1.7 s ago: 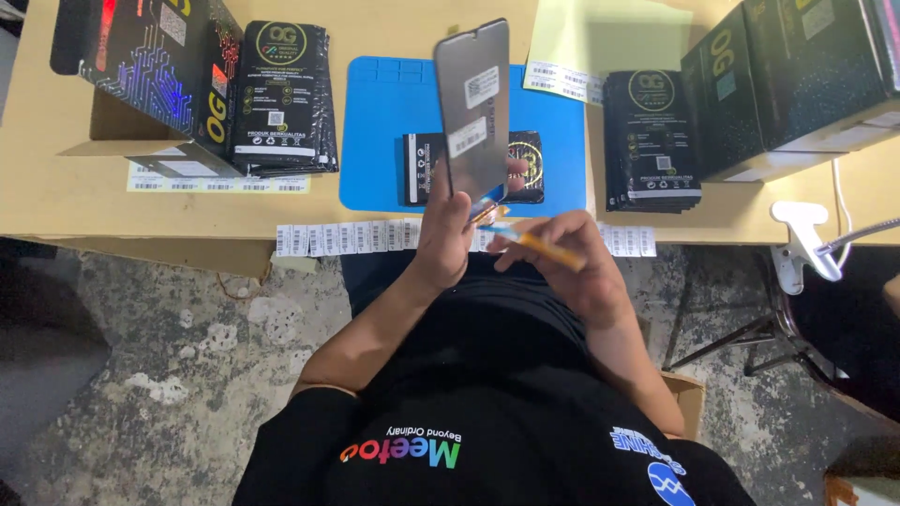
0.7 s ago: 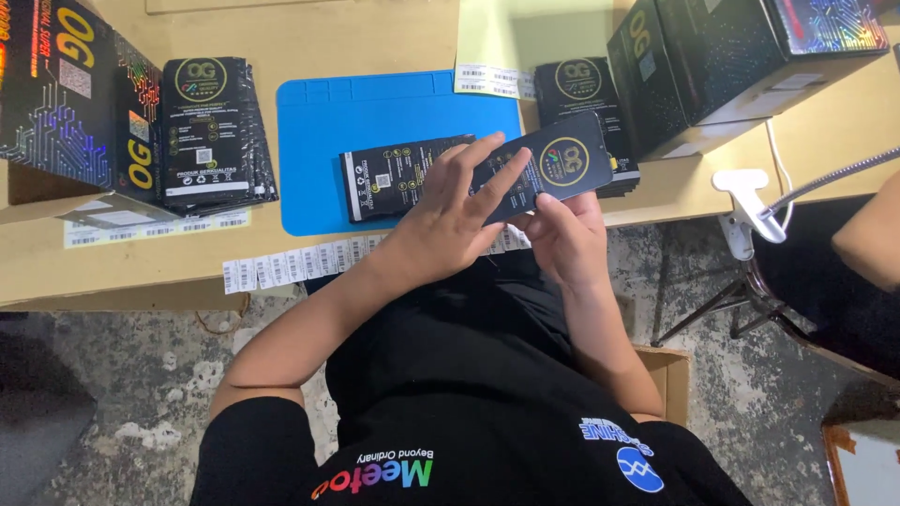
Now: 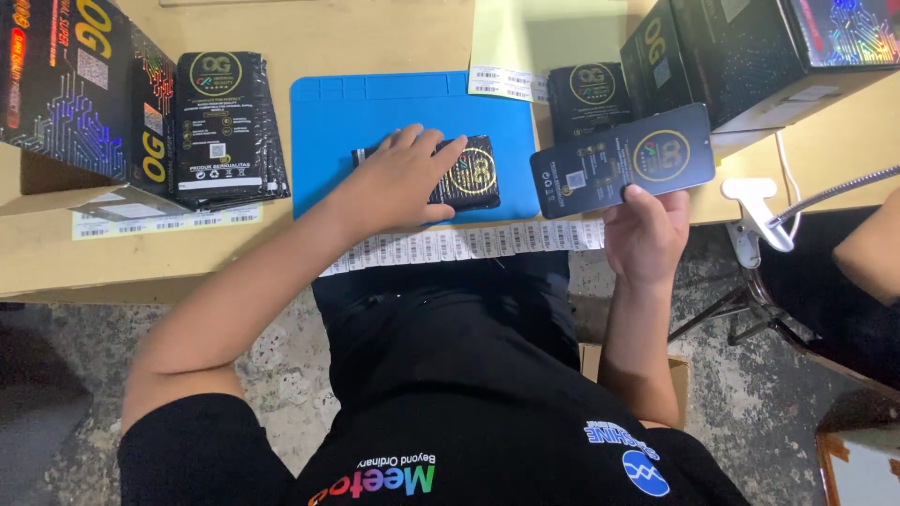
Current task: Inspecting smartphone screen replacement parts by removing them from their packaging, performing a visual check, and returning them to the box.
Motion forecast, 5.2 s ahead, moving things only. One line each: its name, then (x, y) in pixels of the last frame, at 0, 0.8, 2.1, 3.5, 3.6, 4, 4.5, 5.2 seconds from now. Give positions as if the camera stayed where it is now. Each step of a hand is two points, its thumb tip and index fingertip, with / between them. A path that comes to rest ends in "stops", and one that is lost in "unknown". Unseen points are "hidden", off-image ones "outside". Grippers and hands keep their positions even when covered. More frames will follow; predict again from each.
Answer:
black OG pouch: (433, 177) (458, 205) (464, 178) (612, 116) stops
left hand: (449, 211)/(462, 147) (468, 248)/(502, 152) (502, 223)/(419, 107) (605, 251)/(605, 168) stops
right hand: (633, 188)/(639, 166) (619, 191)/(635, 169) (446, 279)/(442, 239) (635, 159)/(632, 139) (632, 161)/(633, 139) (634, 165)/(640, 143) (638, 165)/(649, 145) (637, 167)/(649, 149)

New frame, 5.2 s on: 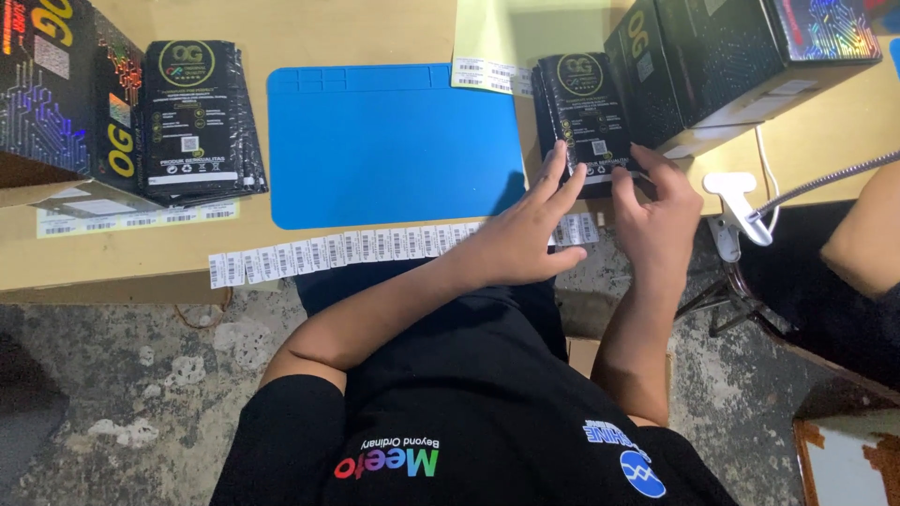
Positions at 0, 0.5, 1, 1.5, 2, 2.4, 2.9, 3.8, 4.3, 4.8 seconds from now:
black OG pouch: (188, 111) (188, 111) (188, 111) (180, 164) (372, 229) (440, 226) (585, 175) (478, 208) (465, 214) (435, 198)
left hand: (586, 257)/(587, 168) (451, 249)/(461, 204) (243, 223)/(223, 174) (228, 222)/(228, 195) (374, 292)/(360, 264) (415, 264)/(400, 213) (479, 270)/(463, 212) (466, 254)/(436, 147) (455, 242)/(449, 169) (423, 227)/(415, 137)
right hand: (619, 167)/(630, 149) (585, 207)/(582, 203) (492, 251)/(485, 244) (491, 242)/(485, 240) (527, 217)/(494, 161) (518, 206)/(538, 150) (650, 175)/(696, 128) (546, 205)/(576, 194) (539, 200)/(521, 201) (592, 192)/(577, 205)

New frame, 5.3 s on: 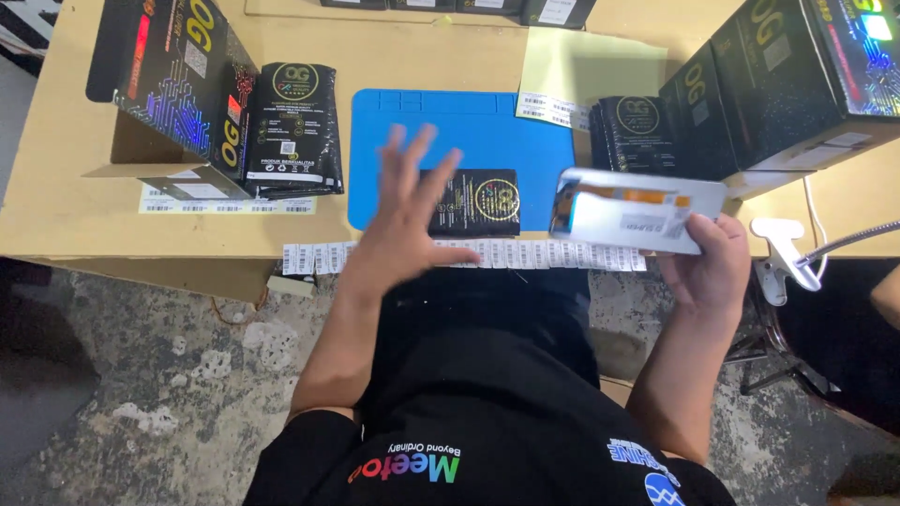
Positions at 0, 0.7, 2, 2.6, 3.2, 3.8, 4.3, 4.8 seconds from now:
smartphone screen panel: (638, 211) (588, 219) (485, 158) (476, 155) (478, 156) (481, 165) stops
left hand: (483, 259)/(461, 151) (524, 254)/(568, 203) (487, 267)/(469, 155) (479, 263)/(463, 154) (487, 270)/(464, 160) (478, 279)/(446, 183) (490, 280)/(464, 168) (472, 278)/(473, 166)
right hand: (690, 220)/(664, 224) (624, 178)/(612, 194) (608, 238)/(556, 213) (595, 248)/(554, 211) (545, 280)/(545, 213) (535, 265)/(532, 222) (547, 274)/(527, 235) (546, 328)/(497, 262)

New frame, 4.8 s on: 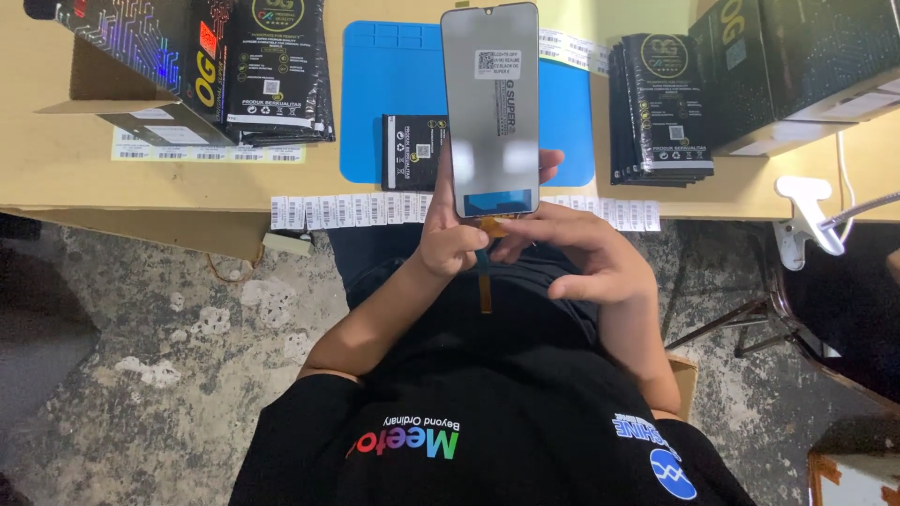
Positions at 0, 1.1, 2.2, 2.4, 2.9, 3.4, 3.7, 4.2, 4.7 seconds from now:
smartphone screen panel: (492, 111) (506, 116) (482, 101) (489, 102) (533, 124) (534, 127) (538, 127) (551, 133) (541, 126)
left hand: (477, 241)/(480, 115) (501, 243)/(494, 113) (473, 174)/(473, 100) (477, 175)/(485, 104) (505, 212)/(519, 128) (504, 213)/(517, 129) (502, 215)/(517, 130) (508, 225)/(524, 131) (517, 203)/(506, 125)
right hand: (556, 296)/(504, 223) (545, 294)/(500, 231) (526, 356)/(477, 305) (519, 327)/(499, 278) (528, 287)/(525, 256) (526, 287)/(521, 262) (538, 297)/(519, 267) (554, 268)/(544, 227) (536, 215)/(592, 142)

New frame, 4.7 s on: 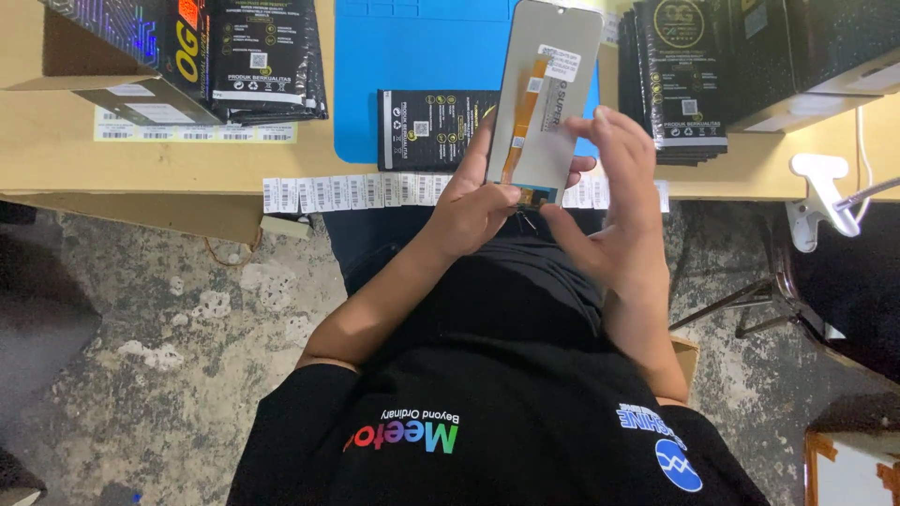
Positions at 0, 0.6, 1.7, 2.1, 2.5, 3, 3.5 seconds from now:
smartphone screen panel: (543, 103) (524, 102) (518, 88) (525, 87) (524, 93) (537, 97) (590, 178)
left hand: (517, 186)/(505, 102) (508, 180)/(494, 98) (522, 163)/(501, 89) (525, 162)/(513, 88) (527, 171)/(497, 82) (540, 198)/(529, 96) (557, 248)/(576, 141)
right hand: (537, 199)/(597, 121) (504, 196)/(571, 107) (500, 190)/(566, 97) (508, 186)/(582, 97) (533, 196)/(582, 131) (575, 218)/(565, 201) (614, 207)/(611, 208)

